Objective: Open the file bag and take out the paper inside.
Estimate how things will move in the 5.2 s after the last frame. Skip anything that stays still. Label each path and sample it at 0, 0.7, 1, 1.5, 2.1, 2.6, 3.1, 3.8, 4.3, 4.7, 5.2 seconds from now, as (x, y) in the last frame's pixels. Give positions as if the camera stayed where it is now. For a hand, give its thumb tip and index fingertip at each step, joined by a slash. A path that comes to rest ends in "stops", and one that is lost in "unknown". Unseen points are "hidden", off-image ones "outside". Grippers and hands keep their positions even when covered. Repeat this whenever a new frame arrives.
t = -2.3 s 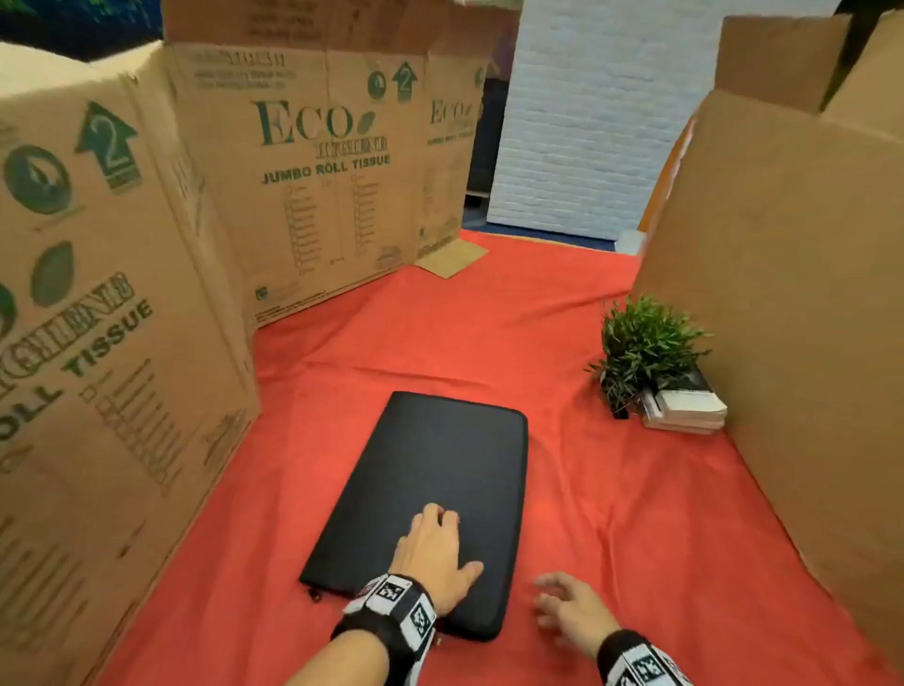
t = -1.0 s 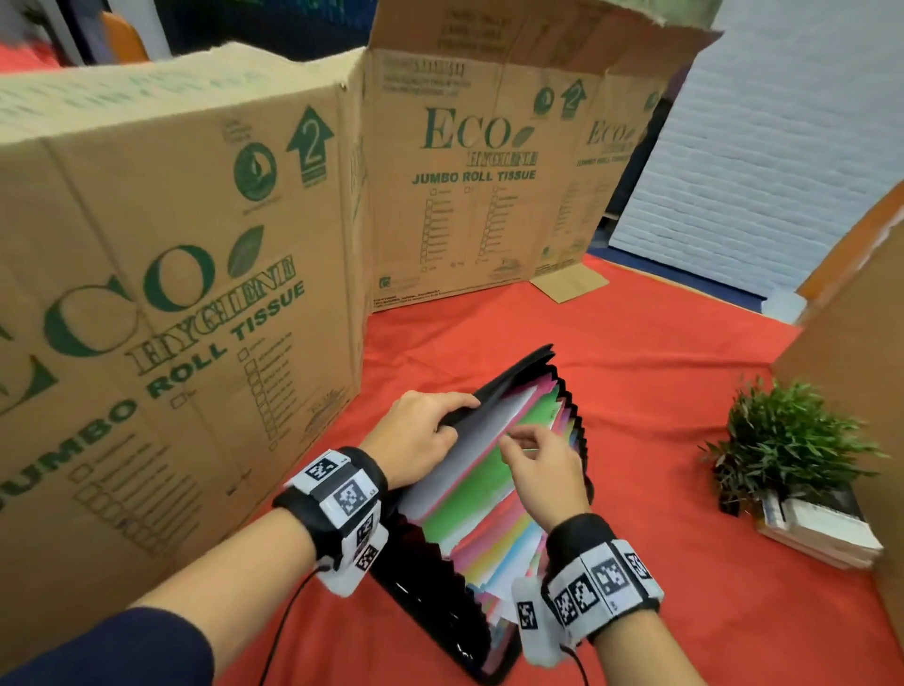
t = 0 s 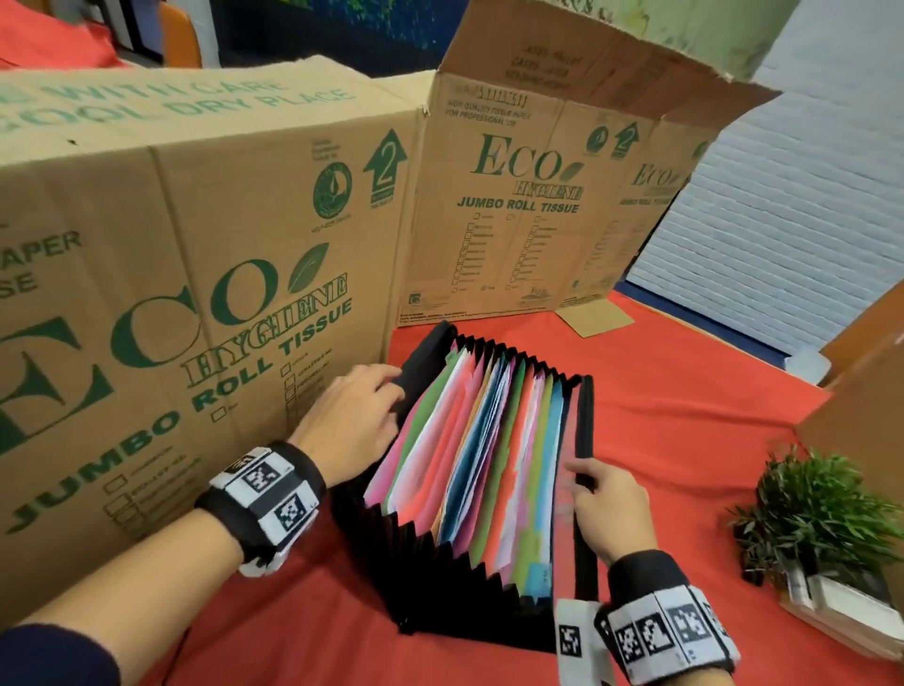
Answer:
black accordion file bag: (469, 481) (476, 485) (479, 484) (482, 486) (482, 486) (458, 487) (455, 488) (465, 488) (429, 489) (435, 508) (471, 524)
stack of printed month papers: hidden hidden hidden hidden (521, 548) (570, 469) (642, 464) (791, 496) (631, 521) (685, 595) outside
November and December sheets: hidden (536, 479) (536, 479) (536, 479) (536, 479) (536, 479) (537, 468) (571, 488) (562, 470) (550, 485) (621, 549)
left hand: (391, 419)/(397, 403) (472, 496)/(484, 446) (473, 483)/(500, 440) (464, 485)/(502, 443) (461, 475)/(491, 432) (527, 509)/(509, 458) (497, 510)/(489, 482) (493, 486)/(484, 482) (509, 490)/(492, 492) (499, 492)/(487, 506) (551, 507)/(531, 524)
right hand: (587, 494)/(563, 463) (591, 486)/(582, 478) (565, 477)/(569, 476) (549, 504)/(559, 507) (531, 507)/(529, 505) (593, 459)/(600, 383) (712, 430)/(715, 379) (862, 513)/(902, 415) (713, 528)/(689, 483) (740, 552)/(765, 587) (699, 658)/(736, 679)

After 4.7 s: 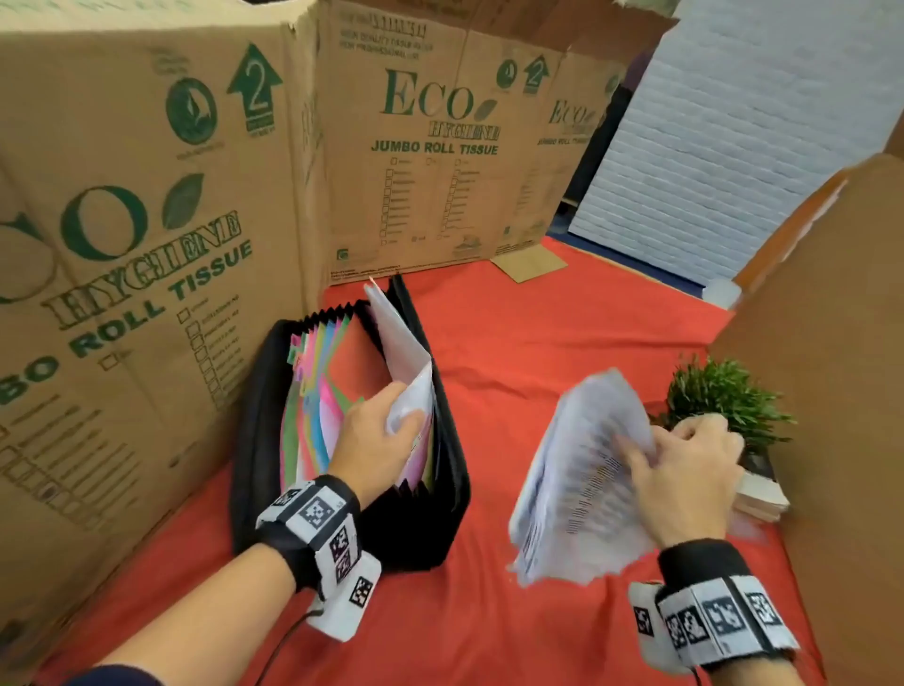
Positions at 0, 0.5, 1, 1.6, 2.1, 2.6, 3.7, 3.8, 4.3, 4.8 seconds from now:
black accordion file bag: (350, 431) (382, 439) (369, 427) (392, 435) (433, 420) (454, 418) (362, 399) (365, 402) (426, 411) (435, 412)
stack of printed month papers: (586, 481) (552, 588) (539, 579) stops
November and December sheets: (404, 361) (452, 395) (428, 367) (421, 374) (530, 354) (640, 520) (563, 613) (570, 643) (561, 615) (556, 568)
left hand: (412, 411)/(400, 424) (459, 417)/(438, 432) (482, 409)/(486, 415) (344, 391)/(260, 391) (343, 358)/(348, 336) (362, 379)/(388, 345) (302, 383)/(333, 360) (308, 380)/(339, 357) (335, 371)/(366, 346) (411, 374)/(378, 340)
right hand: (627, 436)/(647, 462) (608, 538)/(640, 550) (460, 378)/(494, 401) (523, 397)/(520, 389) (674, 359)/(674, 353) (646, 526)/(644, 511) (659, 632)/(636, 617) (661, 651)/(634, 635) (611, 611)/(615, 606) (645, 533)/(677, 544)

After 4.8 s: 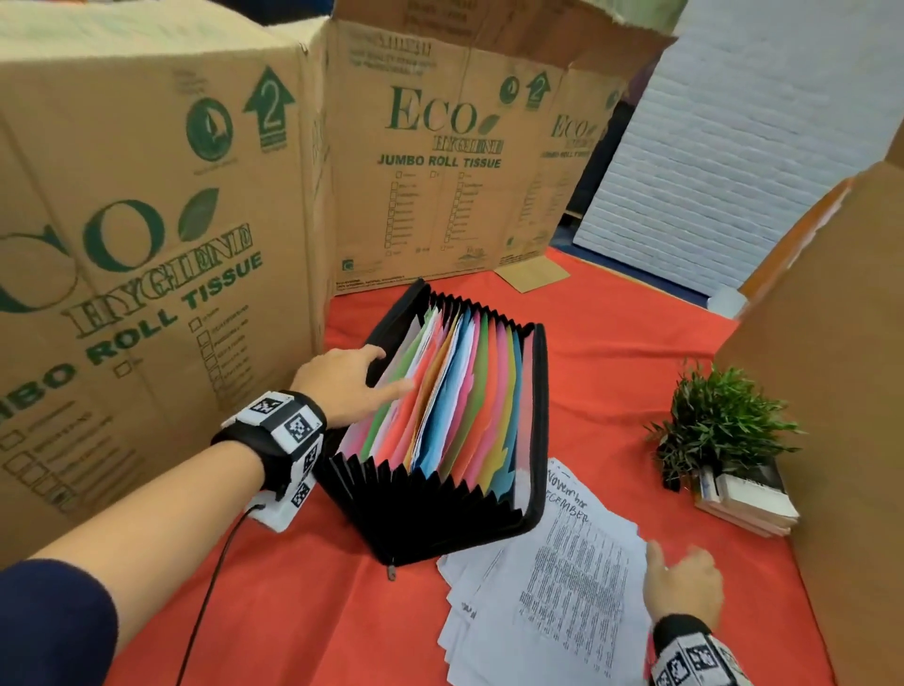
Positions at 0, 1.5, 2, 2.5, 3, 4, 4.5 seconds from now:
black accordion file bag: (438, 421) (417, 434) (422, 421) (441, 420) (442, 429) (445, 443) (445, 429)
printed sheets marked March: hidden (520, 178) (621, 514) (544, 599) stops
printed sheets marked June: hidden hidden hidden hidden (445, 390) (491, 282) (647, 445)
left hand: (414, 383)/(382, 350) (365, 396)/(387, 383) (369, 392)/(385, 386) (420, 412)/(410, 348) (385, 414)/(407, 366) (396, 395)/(401, 379) (395, 393)/(408, 363)
right hand: (651, 545)/(685, 557) (668, 238)/(666, 236) (665, 519)/(667, 506) (651, 520)/(677, 520) (471, 415)/(451, 408) (566, 282)/(559, 274) (718, 463)/(717, 452)

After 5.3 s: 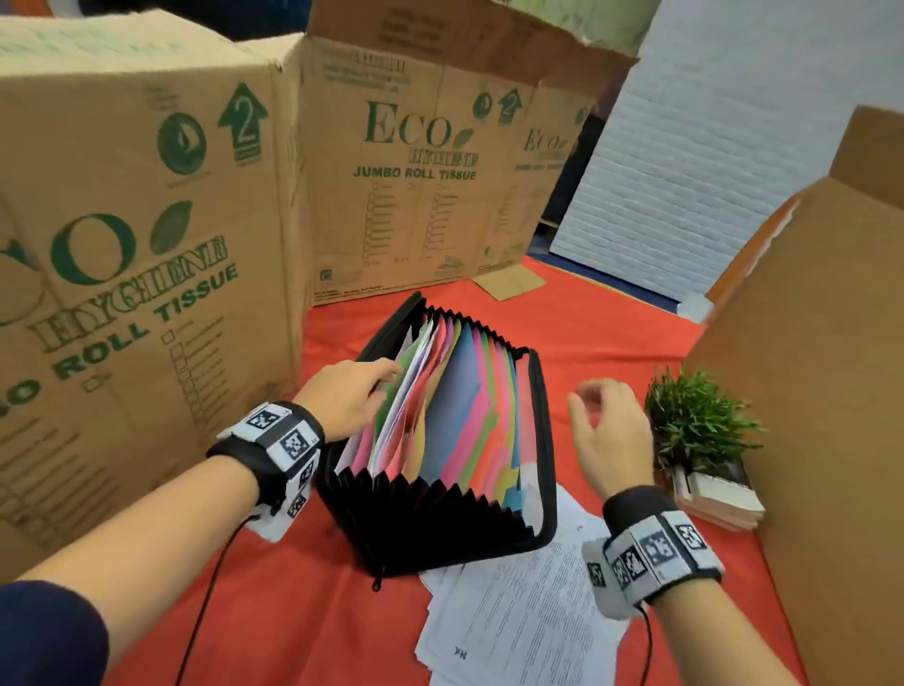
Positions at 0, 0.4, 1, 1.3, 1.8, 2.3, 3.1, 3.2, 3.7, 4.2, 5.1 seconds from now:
black accordion file bag: (438, 436) (425, 434) (429, 434) (420, 430) (423, 440) (411, 430) (421, 435) (417, 440) (418, 434) (421, 436) (393, 447)
printed sheets marked September: (401, 396) (402, 392) (391, 389) (403, 397) (562, 357) (629, 575) (521, 634) stops
printed sheet marked April: hidden hidden hidden hidden hidden hidden hidden hidden (360, 412) (358, 418) (496, 286)
left hand: (381, 390)/(399, 369) (380, 418)/(382, 387) (346, 395)/(368, 394) (337, 397)/(354, 380) (353, 388)/(364, 368) (361, 384)/(358, 368) (367, 407)/(366, 378) (369, 403)/(373, 381) (334, 414)/(358, 381) (321, 388)/(345, 334) (298, 387)/(322, 364)
right hand: (575, 398)/(576, 395) (417, 407)/(409, 406) (419, 406)/(378, 383) (405, 398)/(401, 405) (613, 335)/(607, 321) (583, 558)/(585, 570) (516, 399)/(502, 395) (451, 403)/(436, 398) (378, 407)/(394, 414) (382, 429)/(354, 389) (566, 249)/(565, 254)

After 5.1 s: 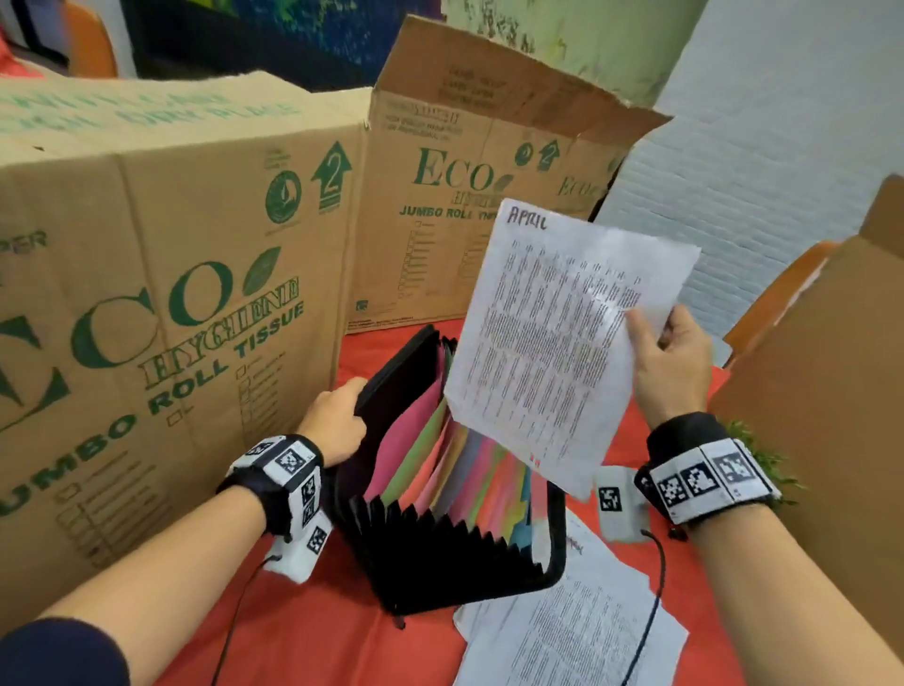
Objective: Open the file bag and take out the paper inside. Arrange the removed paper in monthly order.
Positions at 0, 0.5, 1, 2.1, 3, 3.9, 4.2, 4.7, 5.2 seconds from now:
black accordion file bag: (441, 488) (401, 482) (395, 492) stops
stack of printed month papers: (572, 622) (572, 622) (572, 622) outside outside (599, 668) (578, 670) (601, 661) (716, 541)
printed sheets marked September: (572, 625) (572, 625) (572, 625) (626, 651) (565, 661) (553, 618) hidden hidden hidden
printed sheet marked April: (562, 339) (645, 483) (722, 655) (793, 640) (642, 651) (616, 670) (575, 682) (598, 675) (696, 573)
left hand: (352, 424)/(374, 401) (391, 379)/(413, 361) (480, 518)/(470, 479) (557, 554)/(577, 565) (599, 559)/(580, 533) (557, 545)/(552, 549) (530, 628)/(497, 567) (556, 620)/(526, 584) (653, 533)/(629, 499)
right hand: (632, 307)/(629, 312) (725, 480)/(724, 477) (794, 639)/(790, 631) (862, 610)/(842, 592) (688, 589)/(694, 584) (671, 641)/(675, 632) (615, 682)/outside (648, 661)/(644, 637) (715, 570)/(735, 552)

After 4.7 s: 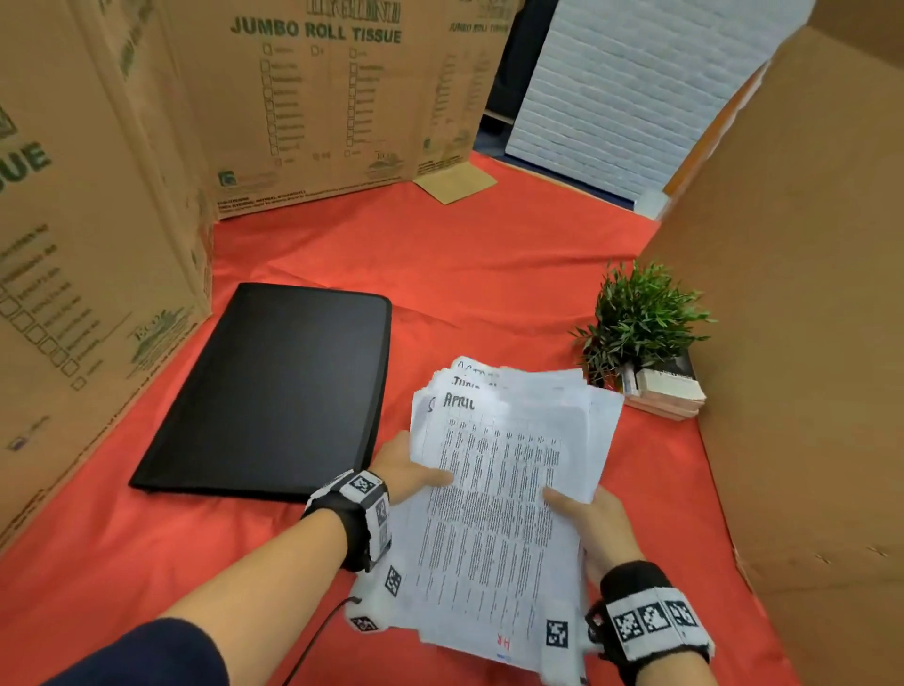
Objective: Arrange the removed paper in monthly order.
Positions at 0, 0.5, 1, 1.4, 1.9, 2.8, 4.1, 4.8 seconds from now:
stack of printed month papers: (497, 509) (587, 373) (520, 459) (524, 449) (536, 425) (528, 435) (487, 524) (455, 604)
printed sheet marked April: (497, 521) (572, 412) (509, 468) (512, 461) (523, 439) (521, 449) (496, 523) (467, 598)
left hand: (460, 480)/(434, 452) (533, 382)/(511, 351) (513, 376)/(470, 355) (483, 340)/(455, 333) (479, 385)/(469, 371) (500, 341)/(458, 347) (442, 425)/(436, 425) (406, 515)/(381, 505)
right hand: (546, 501)/(545, 481) (600, 410)/(622, 389) (606, 432)/(650, 361) (598, 422)/(603, 398) (634, 382)/(658, 357) (572, 426)/(636, 377) (569, 441)/(576, 445) (534, 514)/(548, 504)

